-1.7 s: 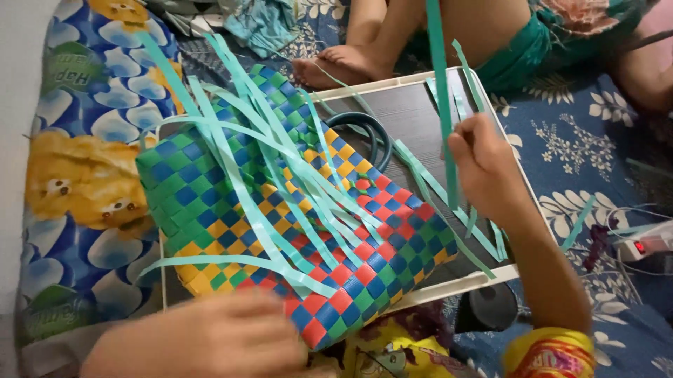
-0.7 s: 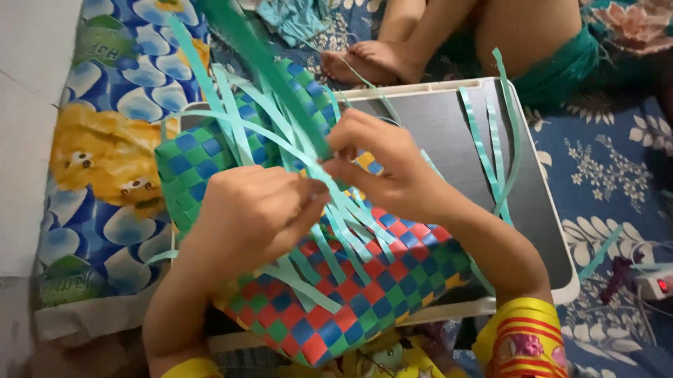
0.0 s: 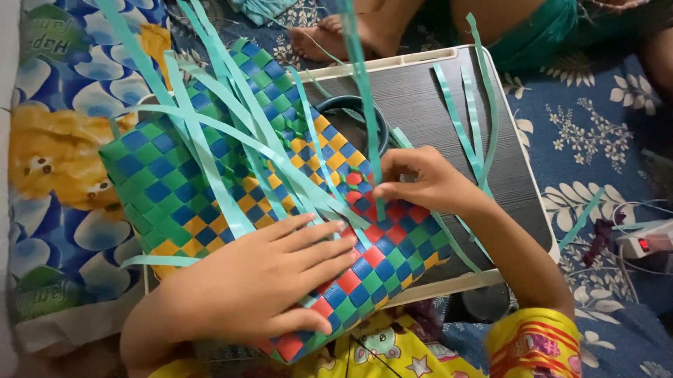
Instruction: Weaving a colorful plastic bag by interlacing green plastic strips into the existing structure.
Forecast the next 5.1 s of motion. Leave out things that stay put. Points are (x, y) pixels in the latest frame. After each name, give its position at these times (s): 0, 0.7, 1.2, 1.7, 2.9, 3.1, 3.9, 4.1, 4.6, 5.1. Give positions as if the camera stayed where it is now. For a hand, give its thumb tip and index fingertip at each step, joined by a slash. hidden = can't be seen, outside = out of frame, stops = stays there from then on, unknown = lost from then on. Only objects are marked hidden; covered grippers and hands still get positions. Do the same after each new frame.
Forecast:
multicolored woven plastic bag: (273, 205) (266, 200) (263, 196) (261, 196) (263, 197) (264, 194) (266, 198) (265, 199) (268, 199) (267, 209)
mint green plastic strip: (364, 100) (357, 105) (360, 116) (378, 123) (329, 156) (312, 161) stops
long pale green plastic strip: (442, 225) (442, 225) (442, 225) (442, 225) (442, 225) (442, 225) (409, 173) (411, 171) (423, 181) (457, 166)
left hand: (329, 328)/(362, 257) (320, 365)/(355, 347) (351, 368)/(337, 362) (344, 364)/(337, 359) (346, 358)/(329, 354) (347, 364)/(337, 357) (344, 361)/(337, 356) (344, 372)/(344, 360) (340, 377)/(347, 368) outside
right hand: (374, 192)/(389, 188) (371, 202)/(383, 192) (381, 214)/(381, 211) (380, 210)/(386, 208) (384, 209)/(371, 198) (425, 156)/(420, 145) (409, 185)/(425, 188) (418, 178)/(422, 181) (426, 178)/(439, 148) (468, 174)/(485, 142)

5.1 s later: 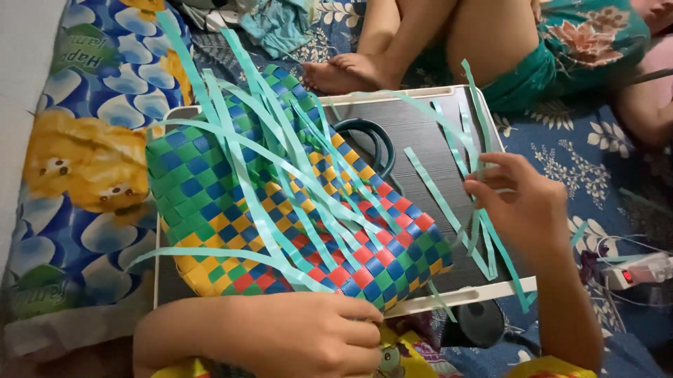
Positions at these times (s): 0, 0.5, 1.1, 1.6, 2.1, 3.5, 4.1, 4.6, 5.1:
multicolored woven plastic bag: (289, 210) (300, 209) (300, 209) (300, 209) (297, 217) (305, 216) (297, 206) stops
mint green plastic strip: (345, 170) (345, 170) (345, 170) (345, 170) (357, 179) (349, 123) stops
long pale green plastic strip: (471, 152) (245, 143) (143, 132) (367, 48) (417, 32) (357, 112) (346, 117) (342, 119) (354, 117)
left hand: outside/(365, 371) (246, 196)/(262, 124) (159, 124)/(162, 113) (307, 199)/(307, 170) (327, 198)/(356, 184) (359, 143)/(365, 122) (368, 155)/(370, 131) (359, 151)/(351, 133) (360, 147)/(355, 128)
right hand: (467, 189)/(481, 163) (324, 216)/(307, 203) (320, 247)/(313, 239) (380, 150)/(380, 149) (427, 135)/(425, 135) (370, 178)/(368, 176) (366, 167)/(375, 175) (365, 172)/(365, 178) (366, 176)/(364, 173)

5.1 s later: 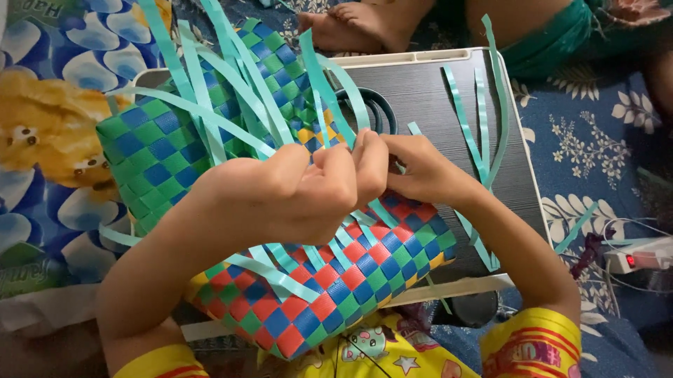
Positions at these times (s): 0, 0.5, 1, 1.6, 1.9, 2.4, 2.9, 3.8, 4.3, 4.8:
multicolored woven plastic bag: (279, 210) (282, 214) (284, 215) (287, 211) (285, 213) (301, 198) stops
mint green plastic strip: (342, 124) (340, 123) (336, 126) (321, 149) (310, 152) (336, 148) (343, 151) (336, 165) stops
long pale green plastic strip: (355, 103) (335, 95) (343, 108) (348, 122) (349, 138) (344, 115) (278, 34) (309, 88) (324, 106) (324, 106)
teal green plastic strip: (471, 145) (471, 145) (471, 145) (471, 145) (471, 145) (471, 145) (471, 145) (471, 145) (471, 145) (507, 185)
left hand: (360, 156)/(353, 131) (346, 159)/(328, 143) (350, 151)/(355, 128) (333, 152)/(336, 141) (316, 150)/(323, 144) (340, 154)/(349, 140) (338, 159)/(354, 156) (265, 136)/(302, 112) outside/(218, 374) (210, 324)/(199, 317)
right hand: (368, 170)/(365, 165) (372, 186)/(387, 187) (383, 210)/(381, 201) (383, 218)/(370, 204) (379, 226)/(371, 216) (353, 154)/(341, 144) (309, 133)/(307, 128) (330, 94)/(334, 110) (447, 140)/(439, 118) (462, 152)/(484, 144)

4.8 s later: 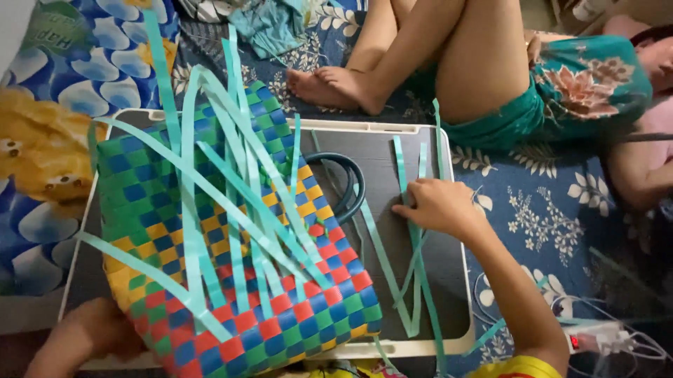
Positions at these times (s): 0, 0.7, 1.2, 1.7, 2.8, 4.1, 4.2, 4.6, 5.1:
teal green plastic strip: (417, 247) (416, 247) (403, 238) (384, 234) (383, 258) outside outside outside outside
left hand: (137, 343)/(131, 335) (104, 344)/(107, 340) (154, 305)/(149, 305) (153, 305)/(145, 294) (150, 281)/(125, 325) outside (119, 291)/(40, 347) (136, 269)/(130, 301) (220, 235)/(222, 241)
right hand: (395, 209)/(417, 205) (400, 197)/(416, 203) (398, 198)/(414, 210) (389, 195)/(405, 209) (448, 223)/(453, 244) outside (377, 377)/outside (314, 353)/(337, 370) outside

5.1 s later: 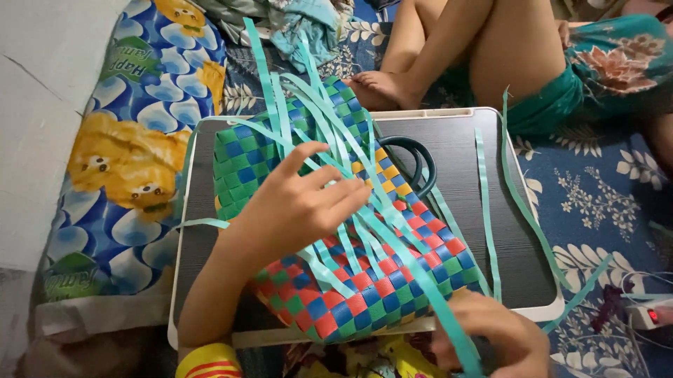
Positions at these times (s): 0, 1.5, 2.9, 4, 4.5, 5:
multicolored woven plastic bag: (336, 220) (323, 203) (309, 208) (319, 210) (322, 216) (321, 215)
teal green plastic strip: (426, 283) (415, 116) (391, 164) (384, 150) stops
thin green plastic strip: hidden hidden hidden (466, 249) (478, 253) (480, 253)
left hand: (353, 188)/(357, 192) (377, 377)/(409, 354) (340, 372)/(358, 363) (325, 377)/(353, 366) (328, 365)/(361, 357) (327, 358)/(361, 353)
right hand: (491, 368)/(443, 345) (438, 205)/(435, 209) (408, 233)/(410, 229) (439, 204)/(460, 181) (447, 196)/(450, 176) (448, 190)/(449, 185)

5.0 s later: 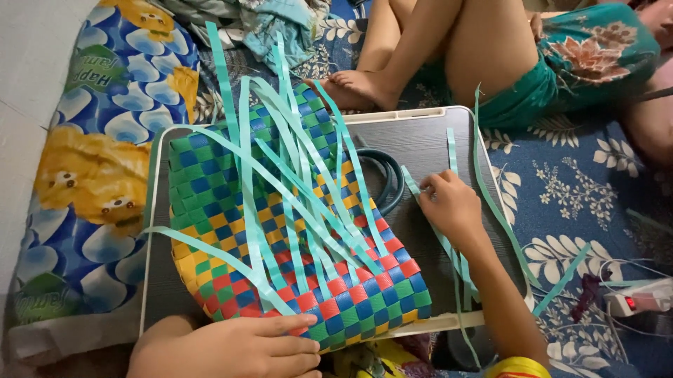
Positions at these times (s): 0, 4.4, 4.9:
thin green plastic strip: (454, 257) (487, 222) (468, 260)
right hand: (420, 194)/(422, 189) (468, 245)/(461, 258) (481, 260)/(460, 265)

